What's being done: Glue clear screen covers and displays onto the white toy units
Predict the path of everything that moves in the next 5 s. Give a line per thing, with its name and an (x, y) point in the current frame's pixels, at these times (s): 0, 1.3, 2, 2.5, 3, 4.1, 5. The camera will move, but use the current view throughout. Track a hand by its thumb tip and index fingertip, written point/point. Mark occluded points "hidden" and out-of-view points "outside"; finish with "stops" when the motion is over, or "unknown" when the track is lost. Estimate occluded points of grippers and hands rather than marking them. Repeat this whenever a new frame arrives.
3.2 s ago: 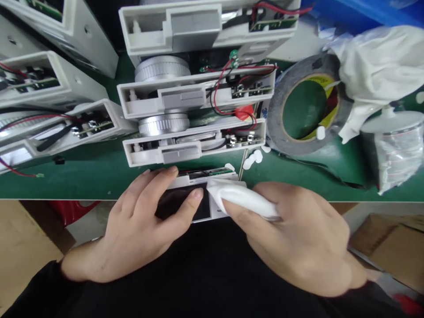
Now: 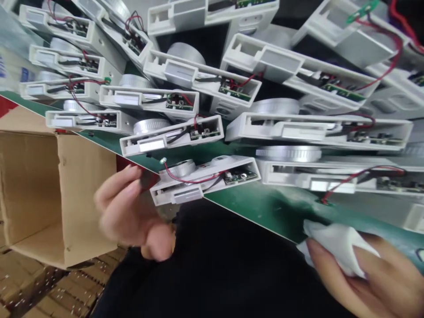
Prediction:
white wiping cloth: (338, 246) (330, 239) hidden hidden outside outside (374, 278)
white toy camera with screen: outside outside outside outside (392, 263) (386, 264) (397, 264)
right hand: (303, 232)/(312, 236) (302, 231)/(307, 245) unknown

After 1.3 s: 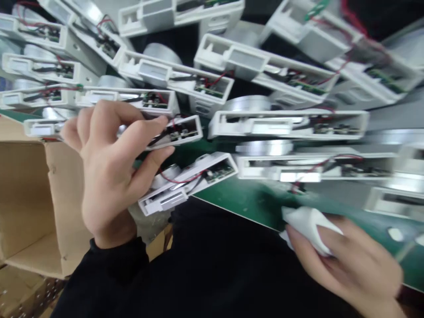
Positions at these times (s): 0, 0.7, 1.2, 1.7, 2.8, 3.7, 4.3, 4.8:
white wiping cloth: (310, 226) hidden hidden outside outside (346, 259) (357, 279) outside
white toy camera with screen: (397, 201) (397, 201) (415, 231) (364, 242) (357, 244) (367, 244) (363, 246) (351, 243)

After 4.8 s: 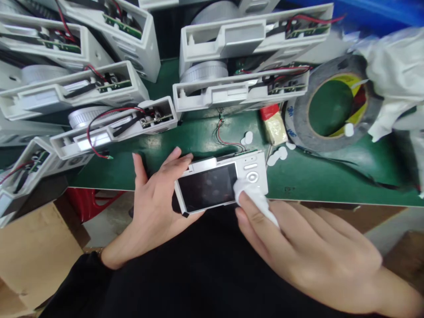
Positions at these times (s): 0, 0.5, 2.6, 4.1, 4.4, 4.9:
white wiping cloth: (255, 200) (226, 206) (225, 208) (179, 136) (176, 135) (216, 160)
white toy camera with screen: (25, 180) (25, 180) (25, 180) outside (36, 168) outside
white toy camera with screen: (221, 184) (221, 183) (211, 181) (141, 158) (138, 158) (128, 149)
left hand: (204, 193)/(197, 162) (203, 191)/(197, 161) (198, 192)/(190, 158) (76, 197)/outside (34, 173)/(3, 160) unknown
right hand: (233, 205)/(238, 198) (219, 209)/(222, 202) (235, 215)/(228, 205) (147, 165)/(128, 154) (148, 161)/(131, 152) (273, 181)/(253, 169)

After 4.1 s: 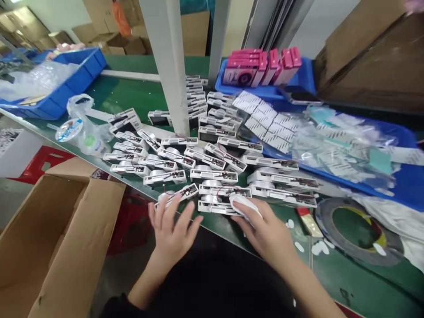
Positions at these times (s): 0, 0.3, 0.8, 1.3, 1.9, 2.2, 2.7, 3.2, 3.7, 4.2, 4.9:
white wiping cloth: (245, 205) (243, 204) (273, 231) outside stops
white toy camera with screen: (177, 196) (183, 191) (179, 185) stops
white toy camera with screen: (222, 208) (219, 207) (213, 201) stops
white toy camera housing: hidden hidden hidden hidden outside outside outside hidden (370, 298) (293, 275) (273, 275)
black LCD display panel: hidden hidden hidden hidden hidden hidden hidden hidden (405, 259) (296, 242) (351, 248)
left hand: (194, 212)/(193, 201) (176, 192)/(181, 184) (175, 236)/(175, 195) (248, 268)/(315, 207) (317, 267)/(319, 228) (390, 306)/(360, 266) unknown
right hand: (237, 211)/(231, 202) (238, 210)/(232, 202) (315, 239)/(303, 228) outside outside outside unknown

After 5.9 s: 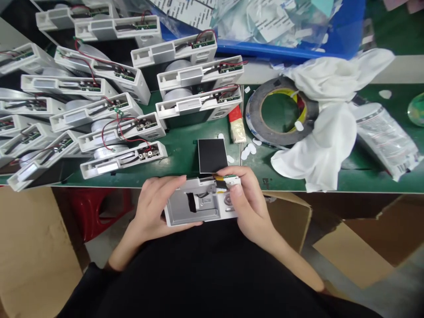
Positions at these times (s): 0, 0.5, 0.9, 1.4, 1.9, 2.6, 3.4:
white toy camera housing: (202, 200) (206, 204) (208, 212) (204, 208) stops
left hand: (200, 216)/(188, 174) (206, 226)/(192, 177) (209, 239)/(191, 184) (208, 235)/(191, 181) (206, 231)/(194, 181) (207, 232)/(191, 181) (206, 233)/(189, 180)
right hand: (230, 182)/(218, 175) (229, 181)/(214, 181) (233, 182)/(222, 189) (222, 183)/(214, 184) (223, 181)/(214, 186) (221, 180)/(214, 186) (233, 181)/(215, 180)

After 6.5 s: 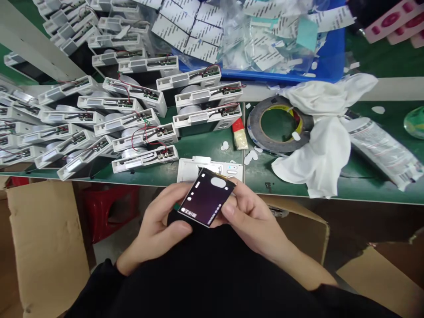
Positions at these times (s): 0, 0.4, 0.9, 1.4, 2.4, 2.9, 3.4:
black LCD display panel: (206, 198) (201, 200) (199, 205) (201, 202) (201, 200) (205, 179) (204, 181)
left hand: (198, 229)/(209, 191) (181, 208)/(207, 187) (210, 222)/(215, 182) (204, 208)/(220, 186) (200, 198)/(205, 171) (187, 199)/(175, 163) (202, 197)/(190, 163)
right hand: (220, 202)/(212, 197) (233, 197)/(233, 203) (224, 192)/(219, 193) (225, 188)/(221, 197) (213, 211)/(216, 183) (212, 186)/(211, 159) (212, 192)/(210, 158)

